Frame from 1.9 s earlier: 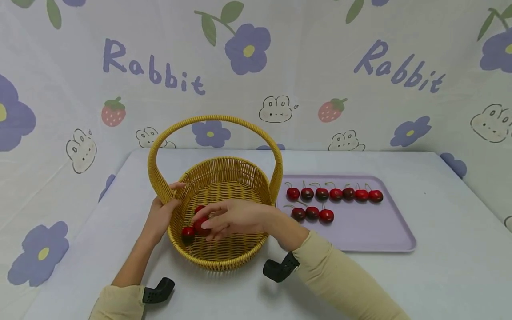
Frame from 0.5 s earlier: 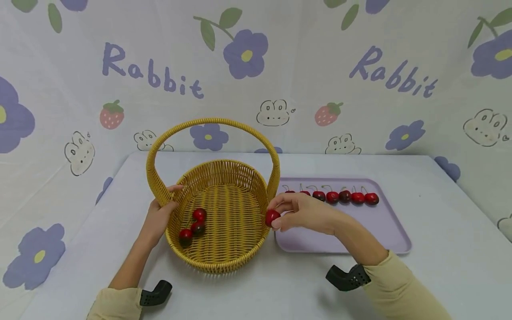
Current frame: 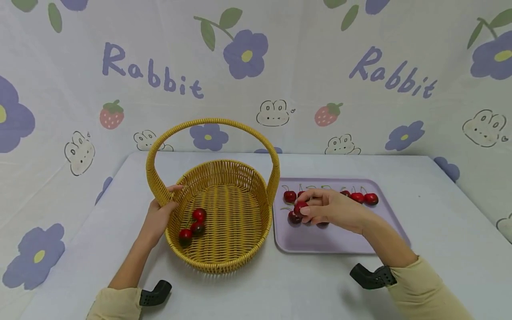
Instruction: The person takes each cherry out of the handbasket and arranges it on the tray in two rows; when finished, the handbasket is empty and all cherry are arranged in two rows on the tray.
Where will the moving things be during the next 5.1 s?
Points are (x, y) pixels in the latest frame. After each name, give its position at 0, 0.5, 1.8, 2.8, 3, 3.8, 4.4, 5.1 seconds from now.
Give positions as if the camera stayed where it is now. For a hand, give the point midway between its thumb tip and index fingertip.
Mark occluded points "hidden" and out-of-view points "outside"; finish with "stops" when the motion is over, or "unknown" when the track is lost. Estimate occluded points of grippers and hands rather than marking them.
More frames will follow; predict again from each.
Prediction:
red cherry: (301, 209) (322, 210) (336, 217) stops
right hand: (300, 204) (320, 204) (331, 211) (331, 209) (332, 209) (338, 197) (308, 207) (262, 207)

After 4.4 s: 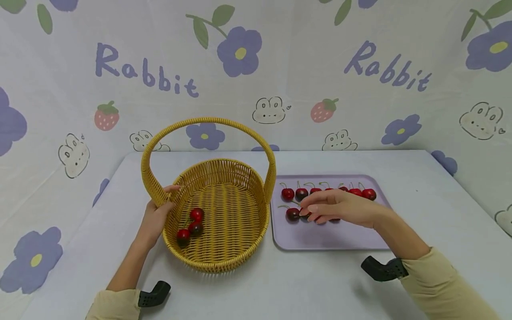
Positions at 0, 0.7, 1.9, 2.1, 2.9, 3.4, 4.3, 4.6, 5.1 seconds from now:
red cherry: (183, 236) (183, 236) (183, 236) (183, 236) (183, 239) (184, 245) (190, 244) (197, 237) (213, 216)
right hand: (306, 205) (259, 205) (209, 228) (205, 230) (195, 231) (196, 237) (198, 237) (205, 229) (221, 211)

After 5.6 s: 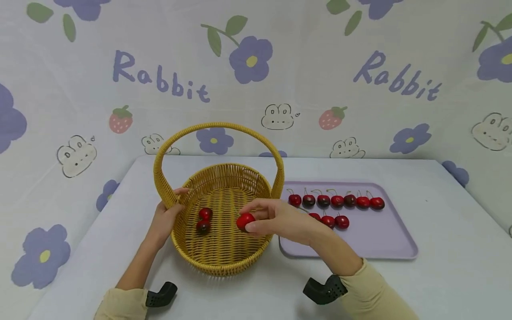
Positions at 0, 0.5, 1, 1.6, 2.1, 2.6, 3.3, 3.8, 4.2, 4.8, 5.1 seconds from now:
red cherry: (246, 222) (292, 221) (333, 215) (354, 200) (360, 204) (360, 212) (358, 224) stops
right hand: (250, 214) (292, 214) (331, 209) (351, 197) (356, 200) (357, 207) (354, 218) (352, 219) (352, 219) (360, 208) (357, 200)

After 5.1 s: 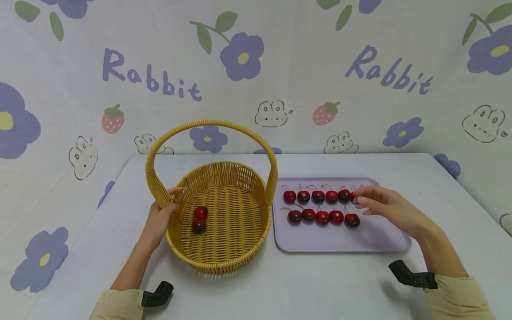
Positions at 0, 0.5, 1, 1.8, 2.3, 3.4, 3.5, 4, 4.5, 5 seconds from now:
red cherry: (198, 226) (198, 226) (198, 226) (198, 226) (198, 226) (198, 230) (197, 233) (196, 245) (192, 251) (196, 253)
right hand: (352, 195) (329, 198) (295, 204) (247, 205) (229, 200) (208, 217) (207, 220) (202, 239) (201, 241) (204, 247)

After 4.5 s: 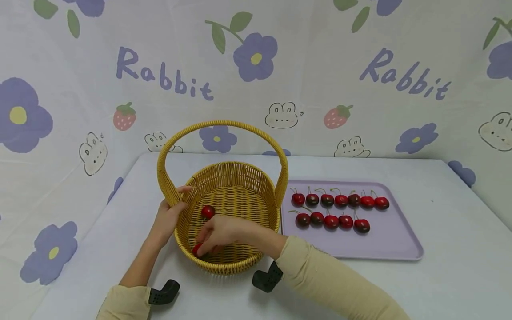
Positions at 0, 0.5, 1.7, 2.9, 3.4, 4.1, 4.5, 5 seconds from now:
red cherry: (198, 251) (203, 254) (239, 217) (301, 225) (327, 228) (361, 224) (376, 223) (378, 229)
right hand: (208, 241) (211, 247) (243, 212) (300, 219) (324, 221) (357, 215) (372, 215) (372, 219)

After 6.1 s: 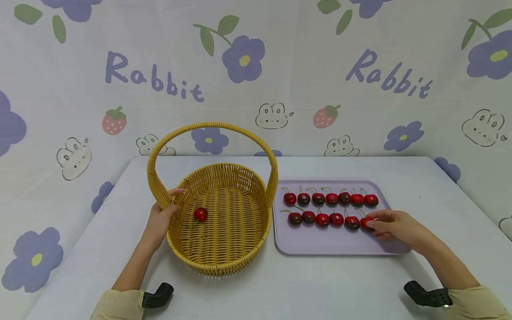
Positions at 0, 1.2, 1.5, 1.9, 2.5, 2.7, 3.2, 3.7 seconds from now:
right hand: (360, 216) (360, 200) (345, 202) (325, 204) (291, 204) (280, 205) (255, 210) (240, 208)

